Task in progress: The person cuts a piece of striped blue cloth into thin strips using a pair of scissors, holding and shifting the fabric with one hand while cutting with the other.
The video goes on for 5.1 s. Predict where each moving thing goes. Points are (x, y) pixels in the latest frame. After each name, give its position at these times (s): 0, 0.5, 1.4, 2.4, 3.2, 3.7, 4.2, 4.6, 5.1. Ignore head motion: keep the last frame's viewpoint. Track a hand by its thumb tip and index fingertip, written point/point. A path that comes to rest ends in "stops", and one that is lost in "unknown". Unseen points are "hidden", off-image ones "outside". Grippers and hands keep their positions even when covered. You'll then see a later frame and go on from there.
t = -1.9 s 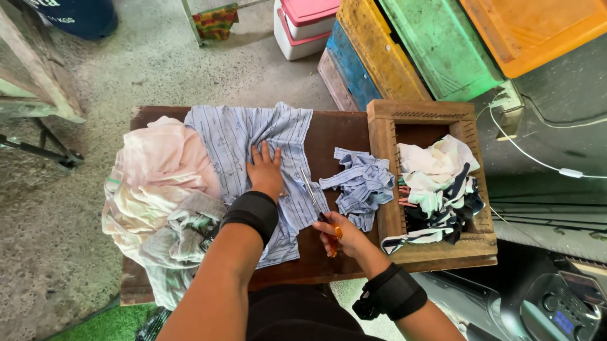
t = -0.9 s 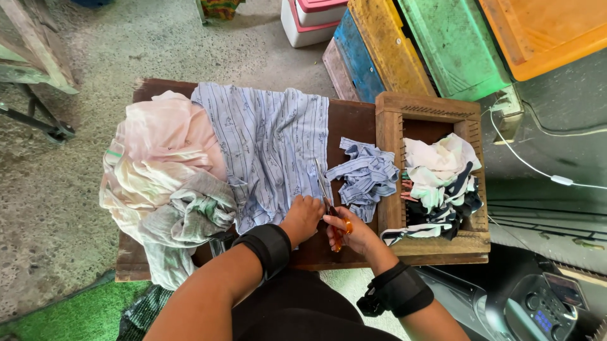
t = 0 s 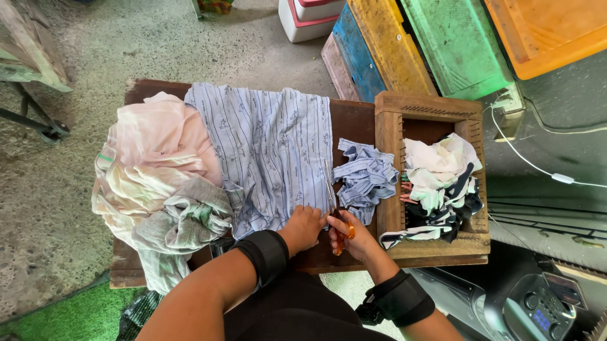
orange-handled scissors: (335, 212) (337, 210) (338, 204) (339, 198) (339, 194) (340, 191) (340, 188) (341, 186) (342, 182)
left hand: (316, 242)/(326, 213) (317, 243)/(327, 214) (316, 241)/(327, 219) (323, 213)/(332, 190) (322, 214)/(326, 206) (321, 213)/(328, 204) (320, 219)/(326, 209) stops
right hand: (329, 216)/(330, 220) (332, 215)/(331, 222) (332, 206)/(335, 215) (333, 202)/(333, 204) (332, 200)/(333, 204) (332, 196)/(333, 201) (333, 191)/(337, 198) (334, 188)/(338, 195) (336, 183)/(341, 193)

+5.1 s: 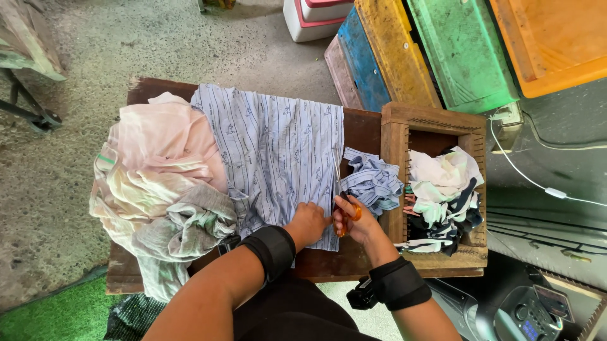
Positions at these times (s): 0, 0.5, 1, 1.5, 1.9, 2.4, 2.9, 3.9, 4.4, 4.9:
striped blue cloth: (281, 161) (279, 161) (278, 158) (275, 154) (268, 157) (271, 158) stops
orange-handled scissors: (342, 194) (342, 194) (341, 188) (336, 182) (327, 190) (332, 192) stops
left hand: (320, 227)/(328, 220) (323, 233)/(327, 216) (326, 201)/(334, 170) (314, 171)/(301, 124) (303, 182)/(277, 136) (315, 208)/(319, 190) (319, 214)/(319, 197) (319, 225)/(322, 206) (318, 230)/(322, 210) (319, 231)/(326, 209)
right hand: (337, 195)/(341, 205) (336, 196)/(340, 205) (334, 190)/(337, 196) (329, 187)/(334, 195) (321, 197)/(325, 201) (327, 200)/(330, 205) (327, 196)/(325, 201) (329, 199)/(330, 204) (328, 198)/(330, 204) (330, 195)/(334, 200)

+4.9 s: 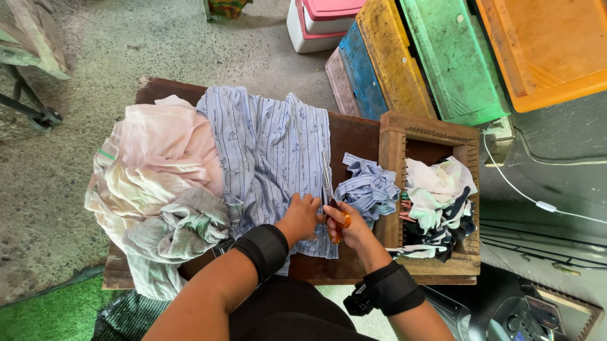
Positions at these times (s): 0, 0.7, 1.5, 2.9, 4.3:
orange-handled scissors: (332, 202) (330, 198) (329, 190) (331, 181) (332, 178)
left hand: (314, 241)/(321, 219) (317, 210)/(320, 188) (315, 210)/(321, 191) (313, 206)/(317, 200) (313, 219)/(317, 213)
right hand: (326, 206)/(329, 211) (323, 202)/(328, 208) (323, 194)/(326, 200) (326, 183)/(329, 196) (327, 179)/(330, 186)

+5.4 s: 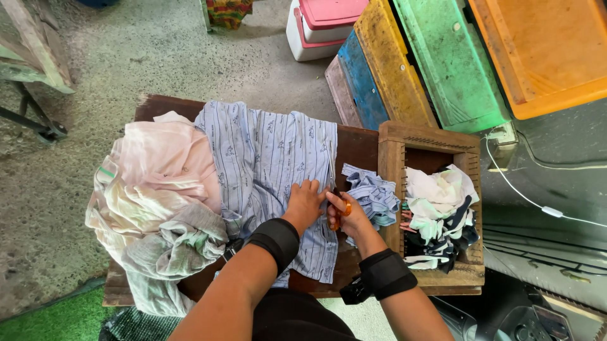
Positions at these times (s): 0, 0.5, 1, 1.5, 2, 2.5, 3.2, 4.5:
striped blue cloth: (273, 182) (274, 182) (275, 182) (275, 183) (272, 181) (270, 187) (272, 202) (275, 192)
orange-handled scissors: (335, 190) (335, 187) (336, 182) (336, 179) (336, 183) (327, 207) (331, 239) (329, 221)
left hand: (321, 212)/(327, 186) (319, 213)/(324, 194) (318, 217)/(325, 195) (319, 218)/(324, 198) (323, 169)/(323, 149) (308, 182)/(284, 138) (310, 223)/(307, 187) (318, 228)/(325, 216)
right hand: (327, 193)/(330, 198) (328, 188)/(331, 196) (330, 184)/(332, 194) (332, 179)/(334, 192) (329, 185)/(330, 192) (318, 213)/(322, 213) (324, 249)/(328, 250) (320, 226)/(322, 228)

